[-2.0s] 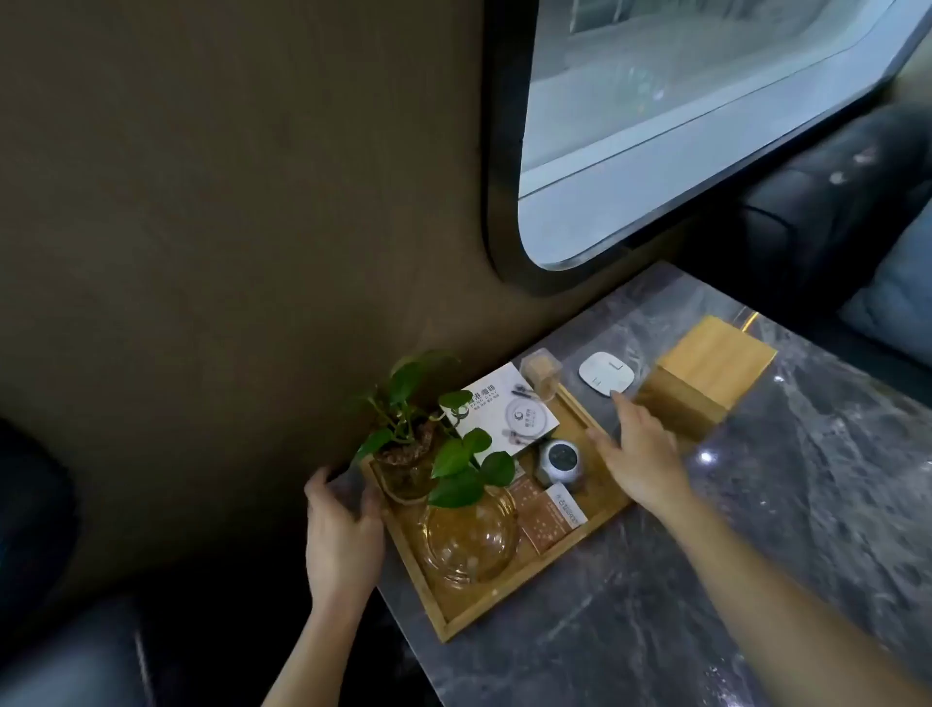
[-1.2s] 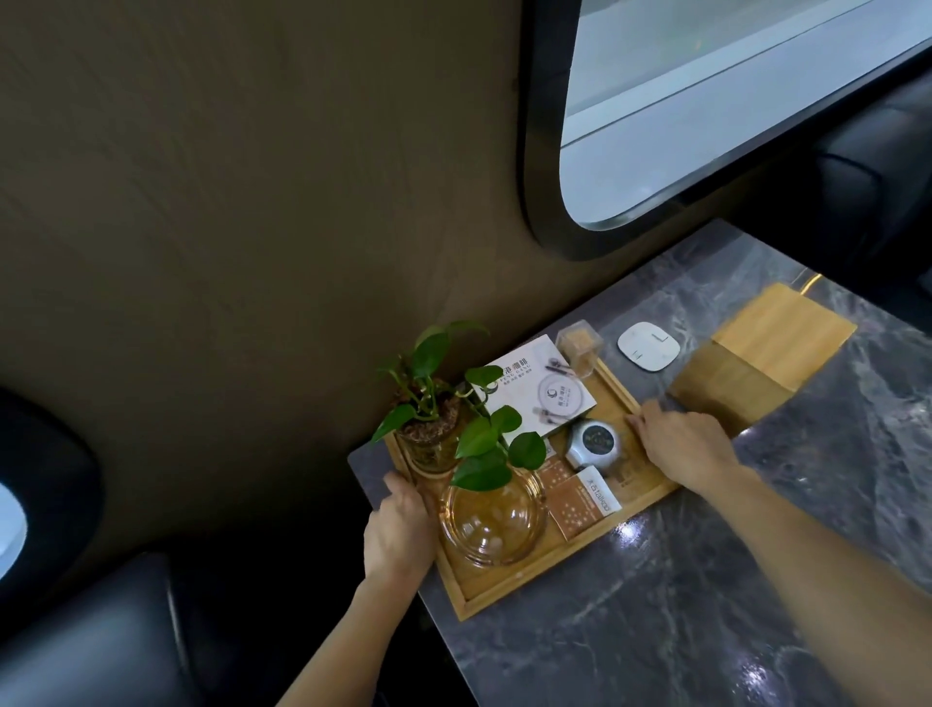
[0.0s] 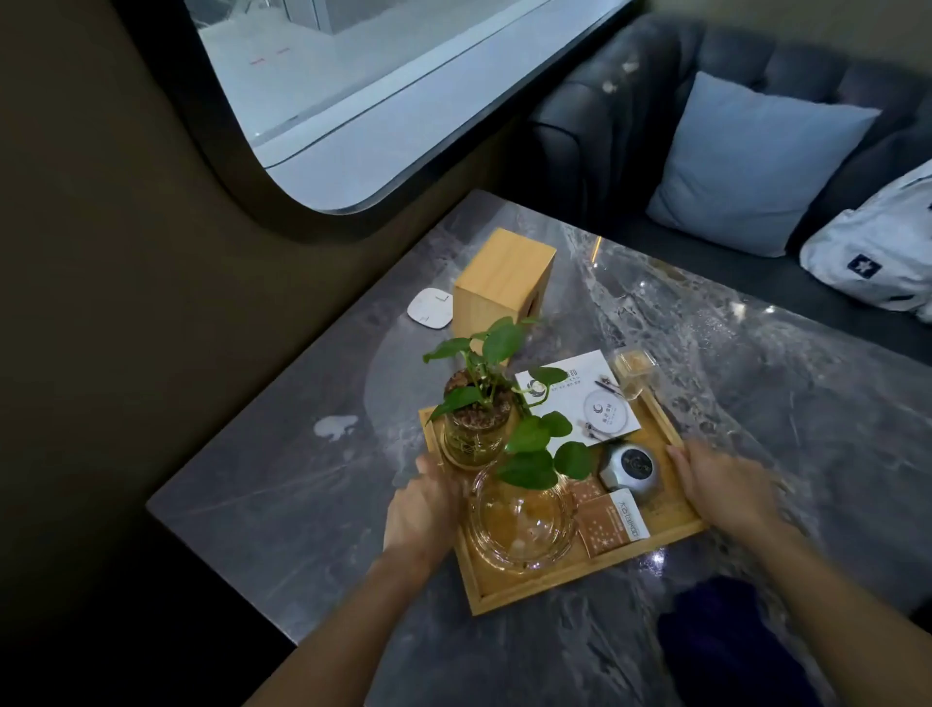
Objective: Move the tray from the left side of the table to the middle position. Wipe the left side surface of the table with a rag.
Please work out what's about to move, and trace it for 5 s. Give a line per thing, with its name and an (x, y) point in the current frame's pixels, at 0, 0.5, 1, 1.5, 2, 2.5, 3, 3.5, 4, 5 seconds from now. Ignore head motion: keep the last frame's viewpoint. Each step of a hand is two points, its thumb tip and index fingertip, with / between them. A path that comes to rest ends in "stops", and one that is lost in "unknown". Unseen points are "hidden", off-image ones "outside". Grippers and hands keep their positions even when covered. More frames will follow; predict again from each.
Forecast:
wooden tray with plant and tabletop items: (559, 484) (581, 447) (576, 445) (585, 440) stops
purple rag: (728, 646) (728, 646) (728, 646) (728, 646) (714, 639) (691, 632) (570, 518) (459, 430) (441, 414) (379, 430)
left hand: (433, 479)/(435, 469) (472, 433)/(463, 429) (472, 429)/(454, 436) (449, 507)/(430, 479) (450, 552)/(425, 497) (445, 549)/(421, 495) (370, 493)/(337, 445) (298, 497)/(258, 459) (303, 501)/(269, 478) (305, 501)/(274, 475)
right hand: (672, 444)/(690, 455) (690, 417)/(706, 427) (687, 426)/(703, 435) (713, 526)/(750, 515) (667, 622)/(723, 583) (661, 645)/(695, 588) (531, 540)/(542, 479) (401, 431)/(411, 394) (407, 476)/(402, 408) (292, 478)/(290, 423)

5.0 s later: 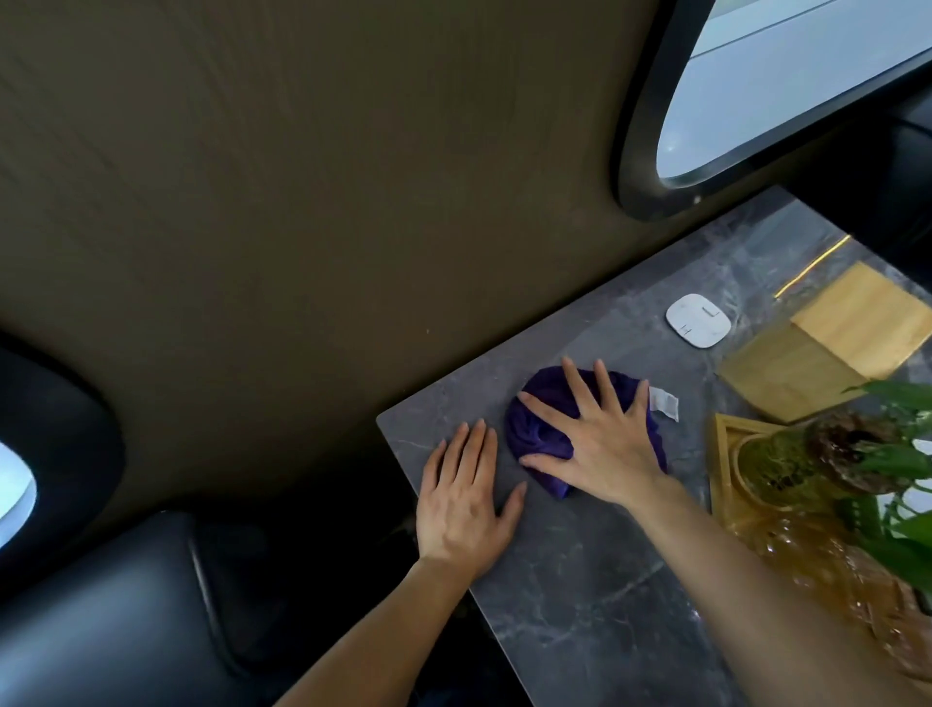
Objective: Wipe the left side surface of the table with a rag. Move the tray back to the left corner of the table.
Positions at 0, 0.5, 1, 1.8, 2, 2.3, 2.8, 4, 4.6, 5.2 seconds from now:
wooden tray with plant and tabletop items: (837, 554) (837, 554) (837, 554) (837, 554) (837, 554) (837, 554) (837, 554) (851, 568) (852, 575) (749, 591)
purple rag: (580, 426) (560, 467) (616, 370) (475, 609) (471, 645) (568, 685) outside outside stops
left hand: (520, 483)/(486, 437) (482, 484)/(484, 448) (474, 484)/(483, 450) (498, 444)/(467, 392) (499, 447)/(466, 396) (551, 482)/(525, 421) (704, 569)/(688, 491) (743, 517)/(713, 500) (721, 503)/(705, 498) (612, 517)/(594, 498)
right hand: (520, 457)/(522, 395) (554, 483)/(545, 437) (595, 398)/(611, 366) (484, 681)/(478, 642) (492, 703)/(476, 658) outside/(572, 680) outside outside outside (930, 585)/outside

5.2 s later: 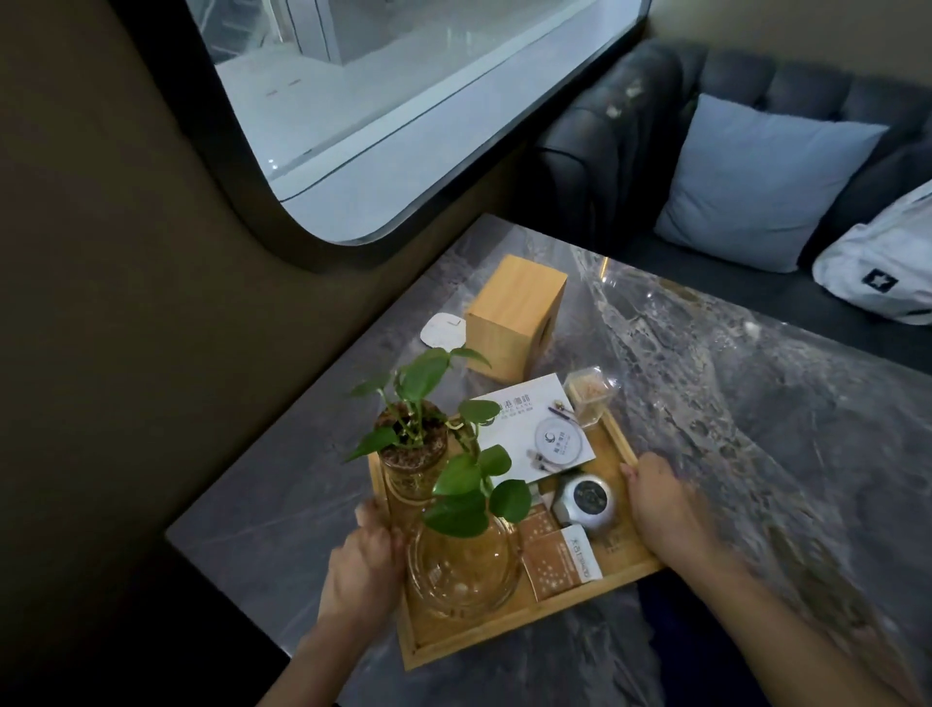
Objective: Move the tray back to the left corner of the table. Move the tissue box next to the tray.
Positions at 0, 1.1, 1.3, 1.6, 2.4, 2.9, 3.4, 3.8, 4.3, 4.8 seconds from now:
wooden tray with plant and tabletop items: (513, 528) (371, 549) (368, 546) (369, 547) (335, 499) (328, 482) (330, 483) (320, 473) stops
left hand: (391, 520)/(380, 511) (303, 642)/(227, 615) outside/(212, 653) (362, 679)/(212, 623) (317, 649)/(202, 571) (303, 628)/(201, 549) (310, 624)/(210, 542) (378, 493)/(369, 472) (522, 336)/(477, 276) (511, 306)/(466, 293)
right hand: (627, 461)/(641, 482) (433, 449)/(458, 417) (464, 546)/(455, 421) (470, 550)/(447, 416) (426, 508)/(422, 391) (419, 480)/(411, 384) (431, 475)/(417, 394) (478, 405)/(479, 384) (542, 300)/(573, 296) (495, 287)/(501, 292)

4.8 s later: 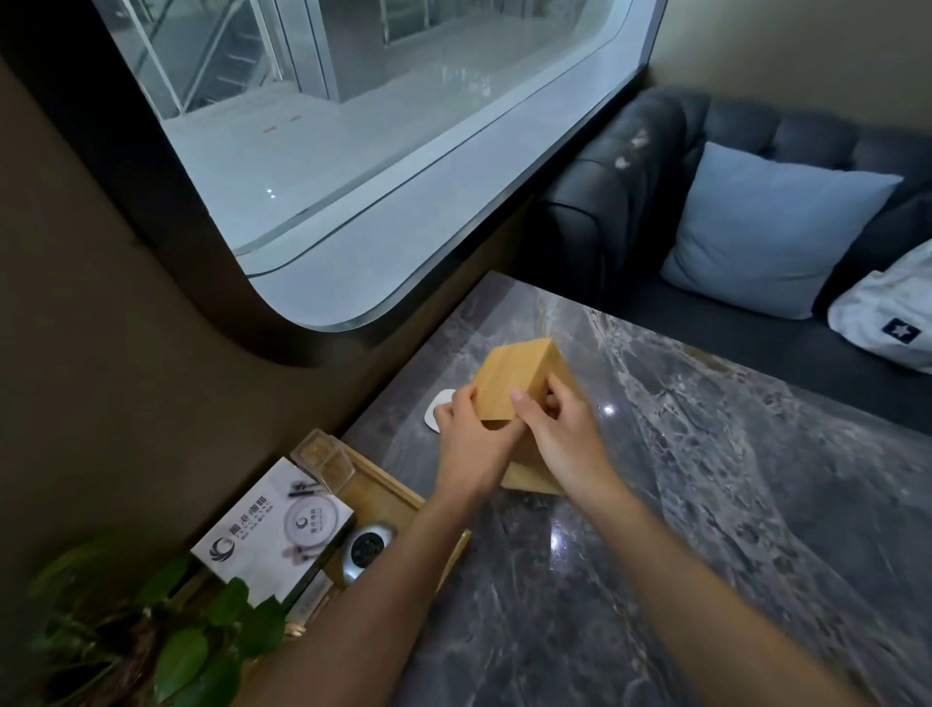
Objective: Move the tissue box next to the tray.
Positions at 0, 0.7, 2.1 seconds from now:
wooden tissue box: (527, 408) (492, 428) (436, 430)
left hand: (531, 405)/(477, 381) (459, 417)/(448, 423) (473, 464)/(400, 413)
right hand: (513, 385)/(518, 383) (569, 405)/(569, 401) (485, 438)/(495, 403)

